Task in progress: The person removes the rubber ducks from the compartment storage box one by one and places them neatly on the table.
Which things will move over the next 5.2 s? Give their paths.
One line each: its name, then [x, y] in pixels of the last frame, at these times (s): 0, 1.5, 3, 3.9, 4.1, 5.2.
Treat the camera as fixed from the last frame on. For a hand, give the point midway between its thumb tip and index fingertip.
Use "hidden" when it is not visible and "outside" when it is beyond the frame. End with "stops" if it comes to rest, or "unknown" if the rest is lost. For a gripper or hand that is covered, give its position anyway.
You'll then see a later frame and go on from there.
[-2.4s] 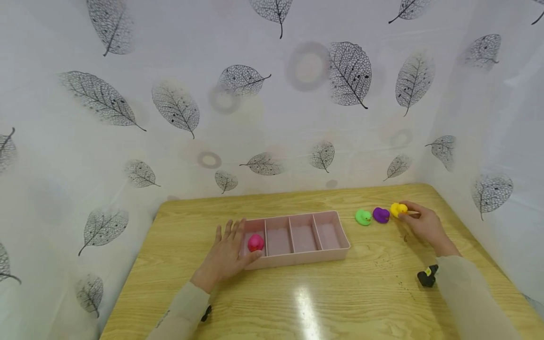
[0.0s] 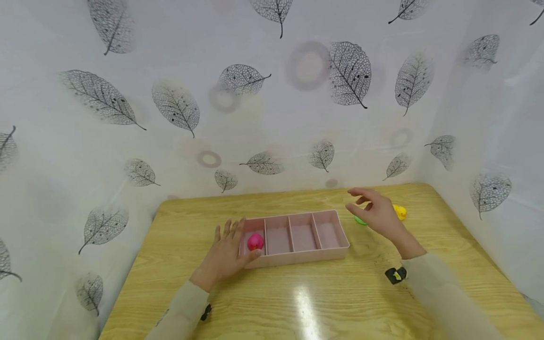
pink rubber duck: [255, 243] [255, 243] [255, 241] [254, 240] [254, 240] [264, 220]
right hand: [348, 199] [266, 230] [251, 243] [250, 242] [250, 241] [260, 223]

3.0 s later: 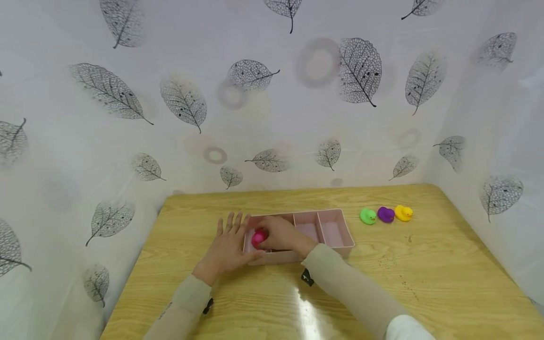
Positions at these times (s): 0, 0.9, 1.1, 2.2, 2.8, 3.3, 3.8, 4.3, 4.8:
pink rubber duck: [259, 239] [258, 237] [259, 238] [269, 218] [283, 211] [299, 204] [321, 199] [344, 196] [370, 193]
right hand: [256, 240] [255, 239] [254, 239] [265, 221] [280, 215] [296, 207] [319, 201] [343, 197] [369, 194]

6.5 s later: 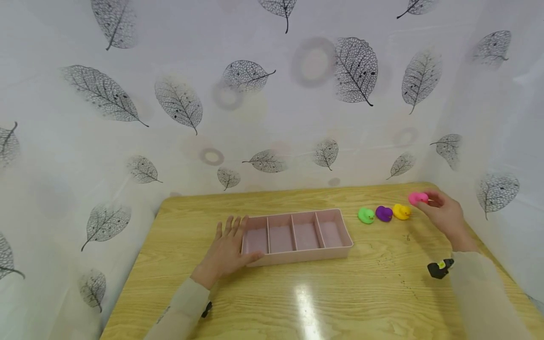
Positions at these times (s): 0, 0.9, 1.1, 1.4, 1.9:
pink rubber duck: [418, 198] [421, 207] stops
right hand: [419, 198] [422, 206] stops

